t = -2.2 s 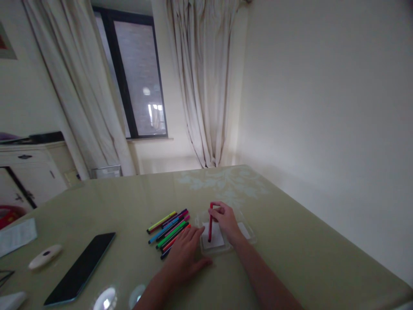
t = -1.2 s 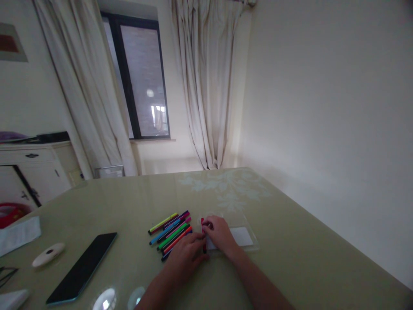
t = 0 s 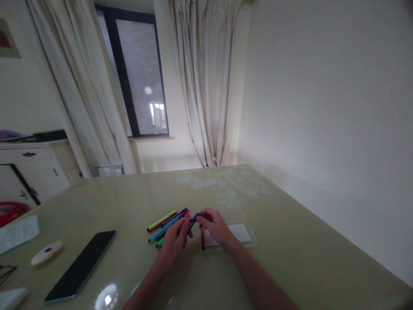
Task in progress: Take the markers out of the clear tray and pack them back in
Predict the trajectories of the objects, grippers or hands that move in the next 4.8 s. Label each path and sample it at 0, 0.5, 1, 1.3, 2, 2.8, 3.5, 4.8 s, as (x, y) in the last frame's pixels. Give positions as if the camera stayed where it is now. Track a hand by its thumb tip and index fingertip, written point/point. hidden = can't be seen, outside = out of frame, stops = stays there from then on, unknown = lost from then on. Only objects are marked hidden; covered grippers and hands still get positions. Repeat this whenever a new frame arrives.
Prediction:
dark blue marker: (190, 226) (200, 216) (206, 215) (209, 217) (206, 221) (201, 219) (204, 217) (204, 230)
orange marker: (170, 244) (170, 244) (170, 244) (170, 244) (170, 244) (170, 244) (170, 244) (182, 234)
left hand: (190, 220)/(193, 226) (195, 225)/(197, 224) (200, 236)/(202, 230) (204, 252)/(206, 234) (203, 247)/(203, 228) (196, 240)/(201, 221) (199, 238)/(202, 220) (184, 230)/(182, 235)
right hand: (196, 216)/(196, 218) (202, 209)/(202, 211) (207, 204)/(207, 205) (208, 206)/(208, 205) (206, 209)/(207, 207) (204, 210)/(203, 207) (206, 209)/(204, 207) (206, 221)/(203, 223)

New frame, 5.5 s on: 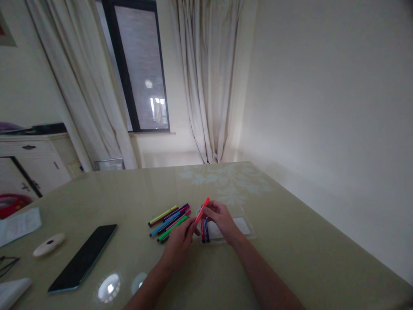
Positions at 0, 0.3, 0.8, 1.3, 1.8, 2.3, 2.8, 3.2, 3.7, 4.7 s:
orange marker: (201, 213) (207, 211) (209, 223) stops
dark green marker: (172, 233) (172, 233) (172, 233) (172, 233) (184, 224) (183, 229) (193, 221) (198, 216) (202, 218) (210, 223)
left hand: (197, 222)/(201, 225) (205, 236)/(208, 229) (205, 245)/(215, 234) (203, 234)/(209, 231) (185, 228)/(184, 226) (187, 227)/(187, 227) (195, 223)/(196, 218) (194, 222)/(196, 218) (200, 230)/(201, 226) (202, 243)/(211, 228)
right hand: (203, 206)/(202, 208) (208, 201)/(205, 203) (209, 217)/(209, 214) (210, 218)/(209, 220) (209, 212)/(209, 217) (208, 211)/(209, 216) (202, 210)/(201, 211) (208, 202)/(206, 204) (206, 206)/(204, 204) (209, 211)/(208, 207)

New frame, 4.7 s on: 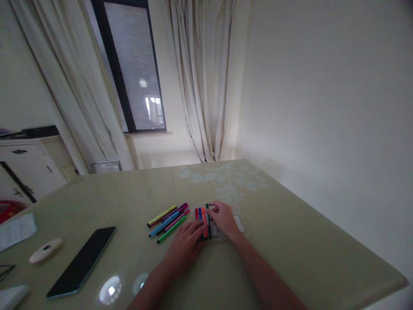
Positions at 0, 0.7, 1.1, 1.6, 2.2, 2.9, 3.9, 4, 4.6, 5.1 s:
bright green marker: (172, 229) (172, 229) (172, 229) (172, 229) (172, 229) (177, 222) (194, 219) (196, 214) (210, 217) (206, 219)
left hand: (202, 241)/(209, 226) (201, 241)/(210, 229) (199, 238)/(212, 233) (201, 239)/(209, 232) (198, 238)/(210, 232) (177, 220)/(177, 221) (195, 222)/(196, 215) (194, 222)/(195, 214) (203, 240)/(210, 225) (204, 239)/(213, 234)
right hand: (207, 210)/(207, 205) (212, 214)/(208, 210) (208, 215)/(211, 217) (212, 214)/(212, 220) (208, 215)/(210, 220) (205, 209)/(205, 217) (199, 207)/(200, 204) (202, 204)/(202, 201) (208, 207)/(207, 211) (209, 215)/(207, 217)

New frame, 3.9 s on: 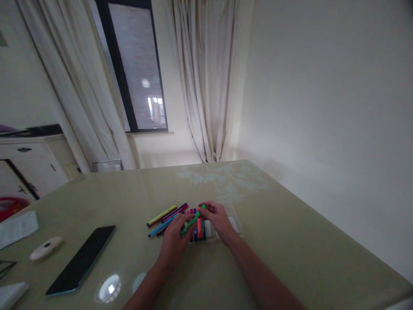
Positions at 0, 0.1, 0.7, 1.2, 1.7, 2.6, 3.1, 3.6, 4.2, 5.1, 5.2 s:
bright green marker: (193, 220) (196, 216) (210, 219) (206, 221) (210, 223) stops
pink marker: (175, 222) (175, 222) (175, 222) (175, 222) (177, 222) (199, 212) (200, 210) (215, 208) (213, 219) (215, 215) (214, 215)
left hand: (195, 223)/(195, 216) (194, 223)/(195, 214) (202, 241)/(210, 226) (203, 240)/(212, 235) (176, 222)/(176, 226) (198, 225)/(199, 219) (196, 226)/(198, 223) (206, 240)/(208, 224) (204, 242)/(216, 234) (212, 243)/(219, 235) (212, 243)/(220, 237)
right hand: (199, 208)/(200, 205) (202, 205)/(202, 201) (208, 207)/(207, 211) (208, 216)/(207, 218) (209, 210)/(207, 213) (203, 211)/(201, 214) (205, 209)/(202, 208) (214, 205)/(213, 204) (213, 218)/(209, 212) (217, 214)/(212, 219) (217, 215)/(214, 221)

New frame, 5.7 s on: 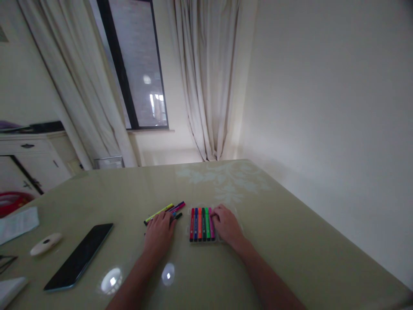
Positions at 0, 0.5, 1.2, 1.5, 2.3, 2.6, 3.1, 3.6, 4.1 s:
black marker: (171, 222) (193, 218) (199, 217) (201, 215) (201, 216) (217, 206) (214, 211) (213, 212) (212, 219)
clear plastic marker tray: (215, 224) (215, 224) (215, 224) (215, 224) (215, 224) (215, 224) (208, 224) (204, 222) (203, 223)
left hand: (173, 219)/(173, 220) (192, 221)/(195, 217) (195, 224)/(199, 215) (196, 224)/(199, 216) (195, 225)/(199, 216) (203, 242)/(207, 225) (198, 234)/(202, 224) (201, 238)/(204, 228) (202, 242)/(210, 235)
right hand: (216, 215)/(210, 219) (197, 218)/(195, 218) (208, 204)/(207, 207) (211, 202)/(210, 205) (208, 204)/(205, 204) (218, 196)/(218, 201) (215, 200)/(214, 203) (213, 200)/(215, 205) (208, 207)/(212, 209)

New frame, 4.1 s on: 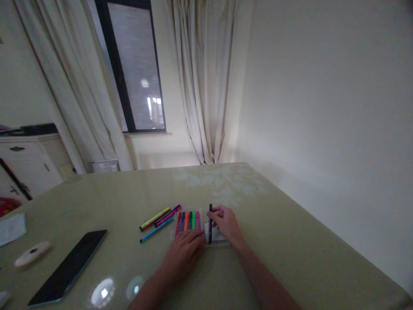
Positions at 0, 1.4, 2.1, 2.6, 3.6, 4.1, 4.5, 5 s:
black marker: (210, 224) (203, 227) (201, 224) stops
light blue marker: (157, 230) (157, 230) (152, 231) (181, 237) (209, 224) stops
magenta marker: (168, 216) (168, 216) (168, 216) (168, 216) (168, 216) (168, 216) (167, 217) (193, 221)
left hand: (200, 248)/(208, 241) (192, 233)/(197, 228) (163, 225)/(162, 225) (185, 218)/(185, 214) (202, 255)/(212, 238) (204, 253)/(213, 237) (161, 223)/(164, 219) (190, 224)/(190, 227)
right hand: (206, 211)/(210, 214) (208, 223)/(205, 226) (207, 224)/(205, 224) (190, 227)/(188, 228) (208, 223)/(207, 219) (208, 223)/(206, 224) (207, 221)/(205, 221) (197, 218)/(194, 221)

